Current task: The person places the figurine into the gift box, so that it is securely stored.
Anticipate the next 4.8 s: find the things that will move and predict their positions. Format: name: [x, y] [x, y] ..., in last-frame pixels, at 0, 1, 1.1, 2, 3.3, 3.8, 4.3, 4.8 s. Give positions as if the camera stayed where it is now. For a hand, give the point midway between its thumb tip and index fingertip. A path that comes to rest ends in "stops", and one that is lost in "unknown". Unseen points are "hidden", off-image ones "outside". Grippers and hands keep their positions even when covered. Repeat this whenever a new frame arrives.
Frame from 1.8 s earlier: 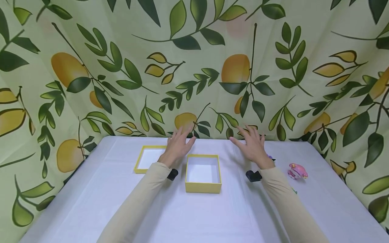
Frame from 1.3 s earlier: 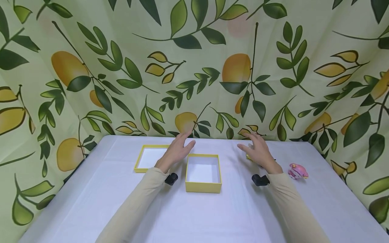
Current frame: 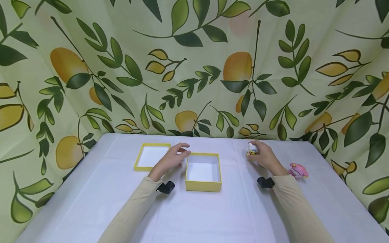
white and yellow figurine: [252, 150] [244, 148] [243, 148] [232, 145] [208, 156] [202, 161] [199, 162] [198, 163]
left hand: [191, 150] [191, 157] stops
right hand: [252, 150] [243, 148] [243, 148] [230, 147] [204, 160] [199, 164] [197, 165] [196, 166]

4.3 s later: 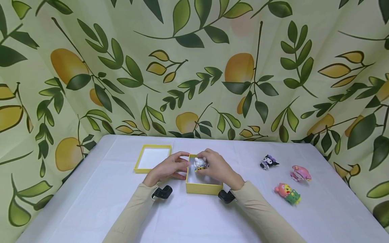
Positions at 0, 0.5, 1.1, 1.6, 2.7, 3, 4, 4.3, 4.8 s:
right hand: [198, 167] [197, 168] [198, 167] [196, 167] [197, 167] [196, 167] [198, 167] [199, 167] [207, 162]

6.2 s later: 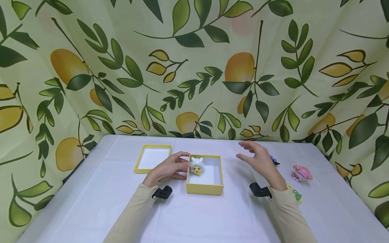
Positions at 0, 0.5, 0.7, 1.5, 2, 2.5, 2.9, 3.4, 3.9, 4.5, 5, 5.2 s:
black and purple figurine: [274, 161] [274, 161] [274, 161] [274, 161] [269, 161] [267, 161] [264, 161] [264, 161] [263, 161] [259, 161] [257, 160] [256, 160]
right hand: [241, 151] [250, 152] [253, 153] [263, 156] [268, 162] [267, 163] [264, 162] [264, 162] [261, 163] [259, 160] [256, 161] [256, 161]

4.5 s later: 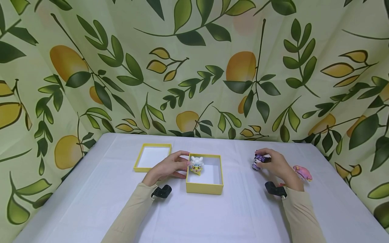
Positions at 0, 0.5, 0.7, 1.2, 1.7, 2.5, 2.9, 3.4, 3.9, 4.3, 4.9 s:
black and purple figurine: [260, 161] [258, 160] [256, 160] [252, 158] [246, 156] [240, 157] [236, 157] [230, 155] [225, 157] [220, 158] [216, 158]
right hand: [259, 160] [256, 161] [256, 161] [252, 159] [246, 157] [239, 159] [235, 159] [230, 158] [225, 160] [221, 161] [216, 161]

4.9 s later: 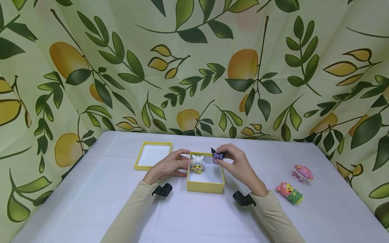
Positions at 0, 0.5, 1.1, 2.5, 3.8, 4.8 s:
black and purple figurine: [218, 156] [215, 158] [213, 161] stops
right hand: [218, 159] [214, 162] [211, 164] stops

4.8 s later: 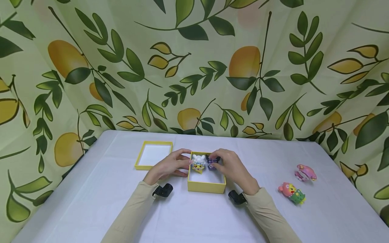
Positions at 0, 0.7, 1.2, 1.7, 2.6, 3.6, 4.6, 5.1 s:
right hand: [212, 163] [213, 165] [213, 165] [212, 166] [214, 163] [216, 158] [241, 164] [253, 168]

